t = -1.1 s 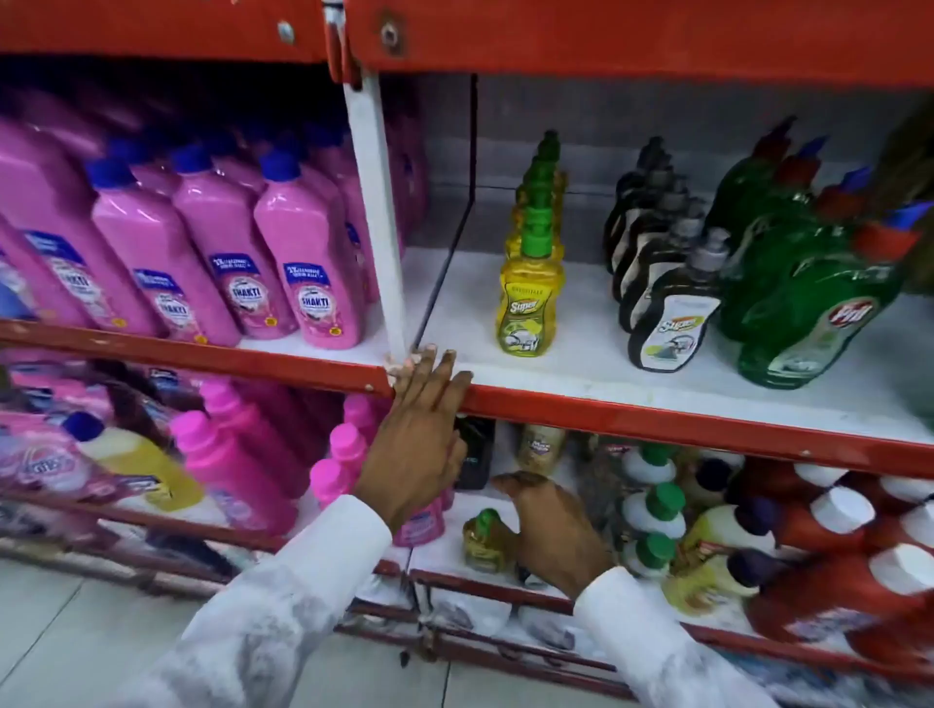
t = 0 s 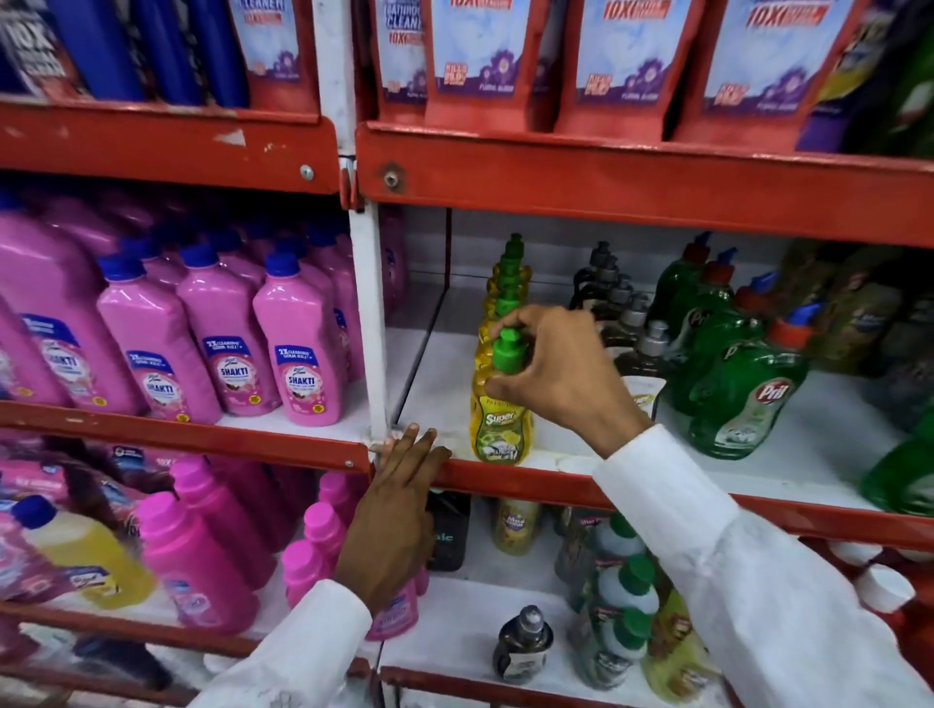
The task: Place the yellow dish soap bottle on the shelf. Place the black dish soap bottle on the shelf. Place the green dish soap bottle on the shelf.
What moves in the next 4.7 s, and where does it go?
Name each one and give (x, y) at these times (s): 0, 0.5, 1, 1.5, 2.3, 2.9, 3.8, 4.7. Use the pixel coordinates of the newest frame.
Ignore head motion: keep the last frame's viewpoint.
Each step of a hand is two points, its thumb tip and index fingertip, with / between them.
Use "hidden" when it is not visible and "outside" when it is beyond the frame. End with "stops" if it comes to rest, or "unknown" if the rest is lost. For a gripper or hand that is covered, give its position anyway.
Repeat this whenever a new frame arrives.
small black dish soap bottle: (522, 647) (522, 647) (527, 646) (606, 546) (638, 426) stops
green Pril dish soap bottle: (908, 470) (908, 470) (908, 470) (908, 470) (908, 470) outside (754, 422) (742, 425)
left hand: (417, 514)/(447, 446) (471, 517)/(467, 451) (476, 527)/(460, 460) (486, 524)/(460, 452) (574, 544)/(550, 471) (604, 539)/(583, 475) (598, 551)/(585, 478) (757, 476)/(718, 427)
right hand: (487, 387)/(489, 342) (534, 415)/(546, 357) (532, 639)/(515, 613) (614, 544)/(610, 493) (646, 401)/(647, 349) (869, 453)/outside (740, 430)/(813, 419) (782, 477)/(779, 445)

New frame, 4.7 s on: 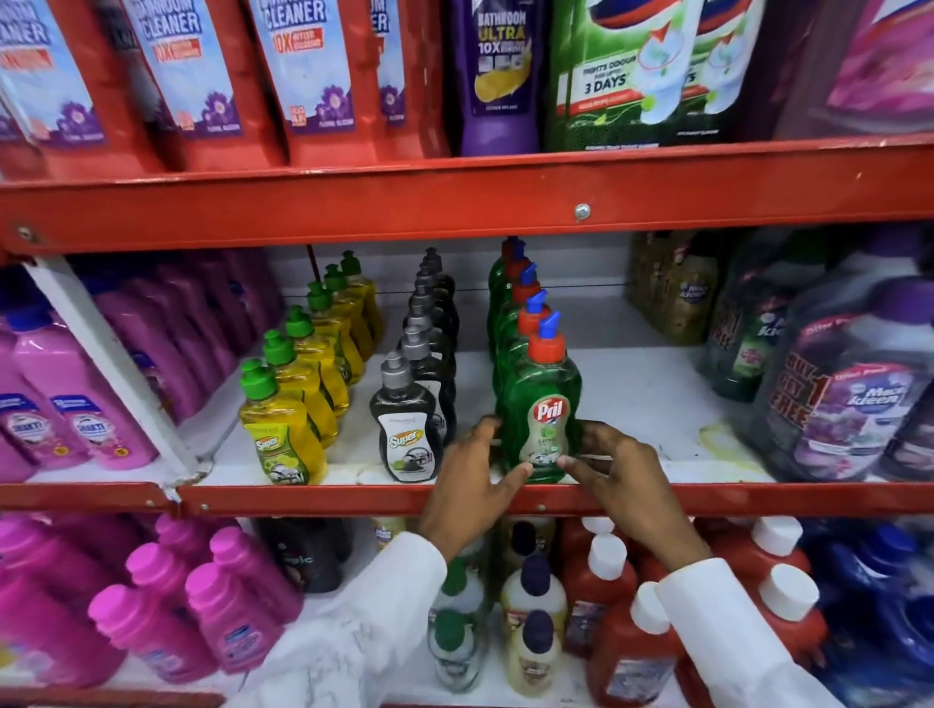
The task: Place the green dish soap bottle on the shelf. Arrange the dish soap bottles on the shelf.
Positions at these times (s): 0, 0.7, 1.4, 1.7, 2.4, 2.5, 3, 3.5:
left hand: (530, 464)/(504, 419) (521, 467)/(504, 419) (396, 467)/(390, 437) (404, 470)/(396, 437) (403, 473)/(396, 429) (373, 471)/(368, 430) (266, 467)/(263, 428) (271, 475)/(266, 434)
right hand: (558, 461)/(563, 429) (551, 469)/(576, 427) (435, 459)/(435, 433) (441, 461)/(443, 440) (440, 459)/(450, 442) (442, 460)/(451, 453) (307, 468)/(312, 437) (305, 470)/(311, 448)

